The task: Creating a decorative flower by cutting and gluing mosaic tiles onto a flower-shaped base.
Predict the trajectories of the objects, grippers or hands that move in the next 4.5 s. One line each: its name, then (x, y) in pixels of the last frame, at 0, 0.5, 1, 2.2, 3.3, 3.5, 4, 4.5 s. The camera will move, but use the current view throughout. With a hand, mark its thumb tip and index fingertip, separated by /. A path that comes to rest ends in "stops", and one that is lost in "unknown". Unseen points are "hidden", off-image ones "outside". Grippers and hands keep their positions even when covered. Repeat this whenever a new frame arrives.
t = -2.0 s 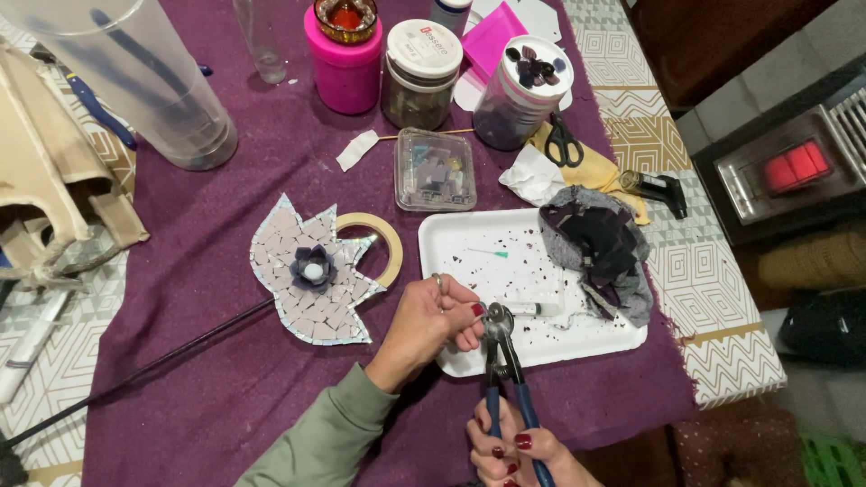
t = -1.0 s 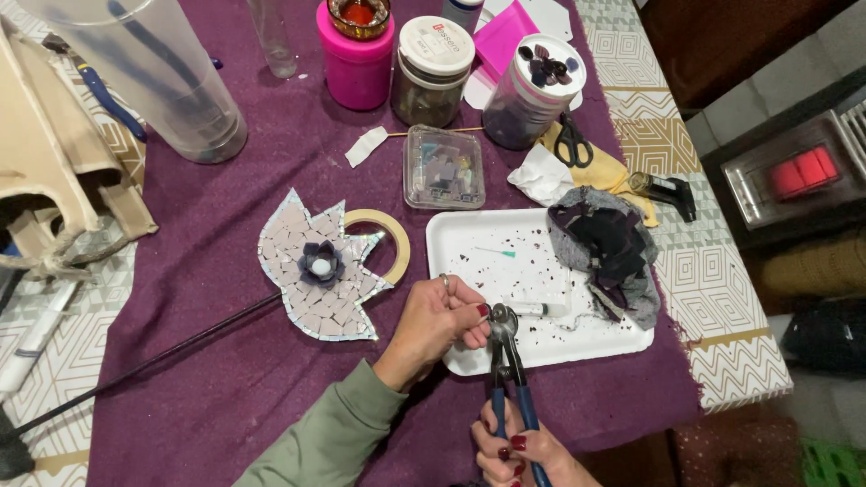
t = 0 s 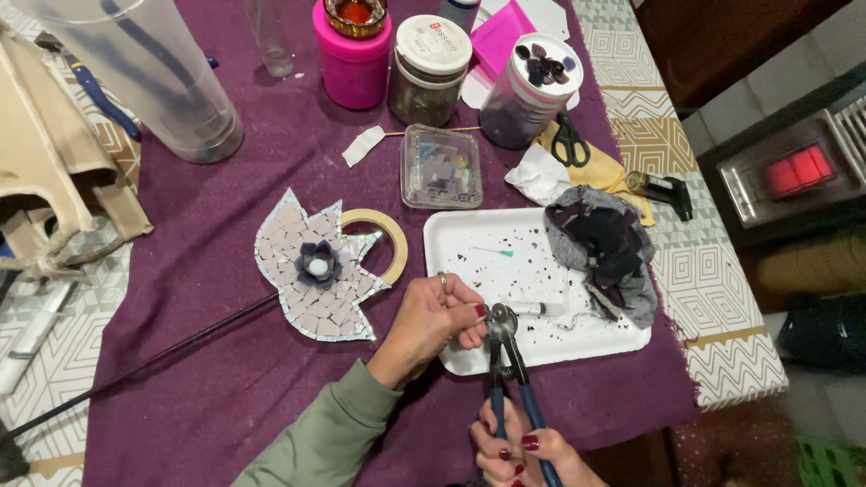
blue-handled wheeled tile nippers: (507, 368) (506, 367) (506, 369) (505, 369) (505, 370) (505, 369) (526, 358) (556, 352)
left hand: (477, 311)/(478, 307) (476, 309)/(477, 308) (474, 313)/(478, 308) (476, 306)/(477, 302) (476, 309)/(478, 306) (474, 308)/(475, 305) (484, 308)/(490, 285) (481, 304)/(489, 292)
right hand: (538, 437)/(492, 427) (524, 434)/(492, 425) (532, 438)/(492, 425) (530, 450)/(481, 423) (527, 442)/(490, 425) (525, 440)/(494, 426) (548, 425)/(509, 416) (569, 432)/(526, 404)

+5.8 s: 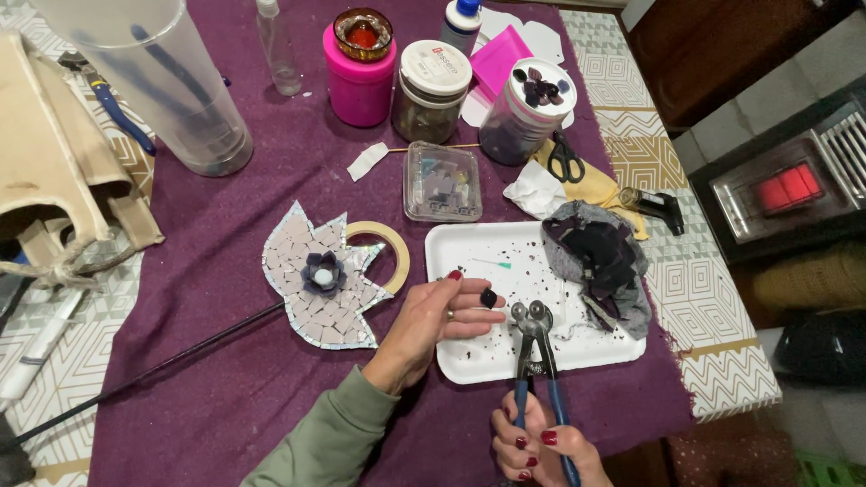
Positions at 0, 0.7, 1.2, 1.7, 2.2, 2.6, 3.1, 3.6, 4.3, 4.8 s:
blue-handled wheeled tile nippers: (536, 364) (533, 367) (531, 366) (525, 366) (513, 368) (511, 368) (510, 369) (509, 370) (514, 365) (526, 363)
small dark mosaic tile piece: (487, 298) (485, 297) (484, 296) (486, 309) (488, 312) (484, 316) (484, 318) (484, 319) (484, 316) (481, 308)
left hand: (455, 275)/(488, 287) (471, 293)/(483, 269) (474, 305)/(488, 281) (478, 312)/(484, 295) (476, 310)/(479, 307) (472, 317)/(482, 308) (471, 319)/(480, 311) (473, 320)/(479, 315) (467, 315)/(478, 307) (460, 305)/(482, 302)
right hand: (552, 435)/(514, 415) (547, 436)/(510, 418) (546, 436)/(509, 417) (543, 440)/(502, 417) (532, 440)/(494, 414) (531, 432)/(493, 417) (536, 438)/(496, 418) (529, 439)/(499, 418) (530, 432)/(511, 422) (552, 430)/(514, 419)

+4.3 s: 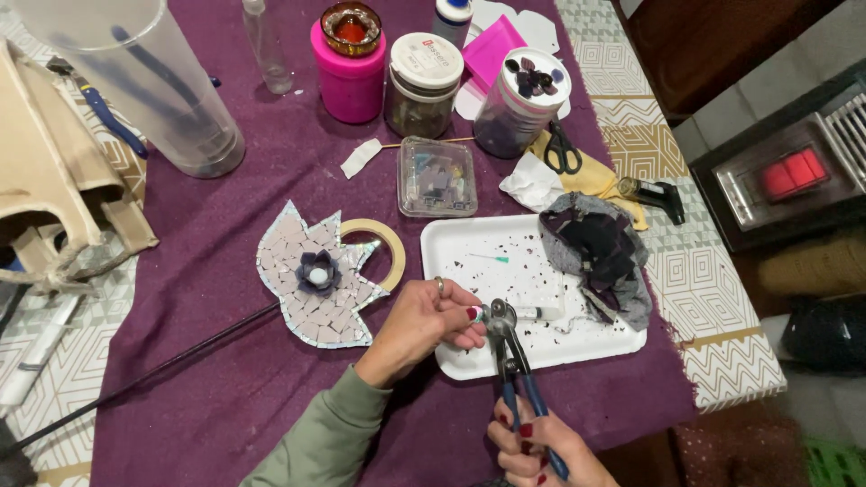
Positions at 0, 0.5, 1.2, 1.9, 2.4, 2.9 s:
left hand: (465, 313)/(476, 305) (458, 303)/(480, 300) (466, 311)/(476, 298) (472, 313)/(477, 301) (468, 316)/(467, 281) (473, 307)/(476, 300)
right hand: (530, 431)/(510, 420) (552, 428)/(513, 417) (550, 434)/(509, 419) (542, 436)/(493, 421) (551, 440)/(505, 418) (550, 441)/(504, 420)

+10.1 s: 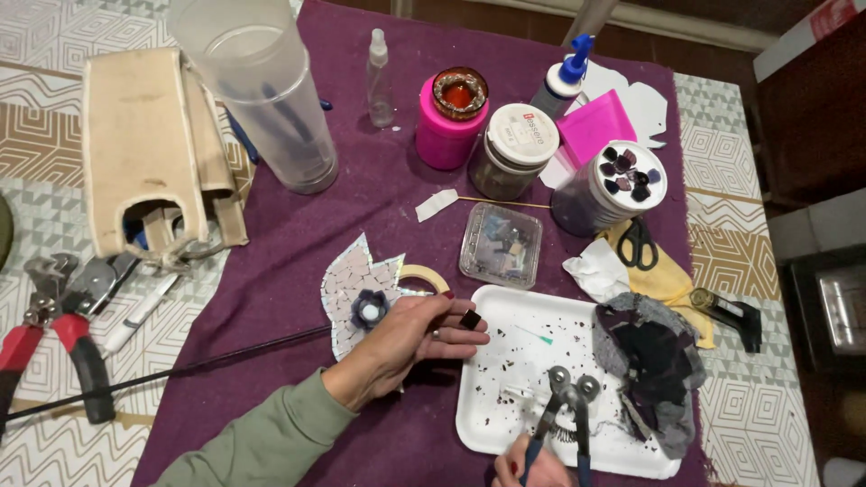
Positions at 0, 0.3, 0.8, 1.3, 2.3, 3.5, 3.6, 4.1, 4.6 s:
blue-handled wheeled tile nippers: (566, 423) (549, 420) (548, 452) (536, 439) (601, 455) (519, 453) (513, 455) (518, 458) (611, 418)
small dark mosaic tile piece: (470, 319) (472, 348) (494, 376) (515, 404) hidden (506, 397) (506, 399) (503, 398) (510, 379)
left hand: (448, 296)/(473, 309) (453, 341)/(480, 336) (507, 384)/(507, 381) (503, 399)/(514, 399) (509, 397)/(514, 397) (498, 397)/(512, 389) (498, 400)/(512, 391) (494, 399)/(503, 387) (498, 381)/(509, 373)
right hand: (554, 478)/(518, 470) outside/(512, 475) outside outside outside/(604, 455) outside outside outside (581, 469)/(645, 430)

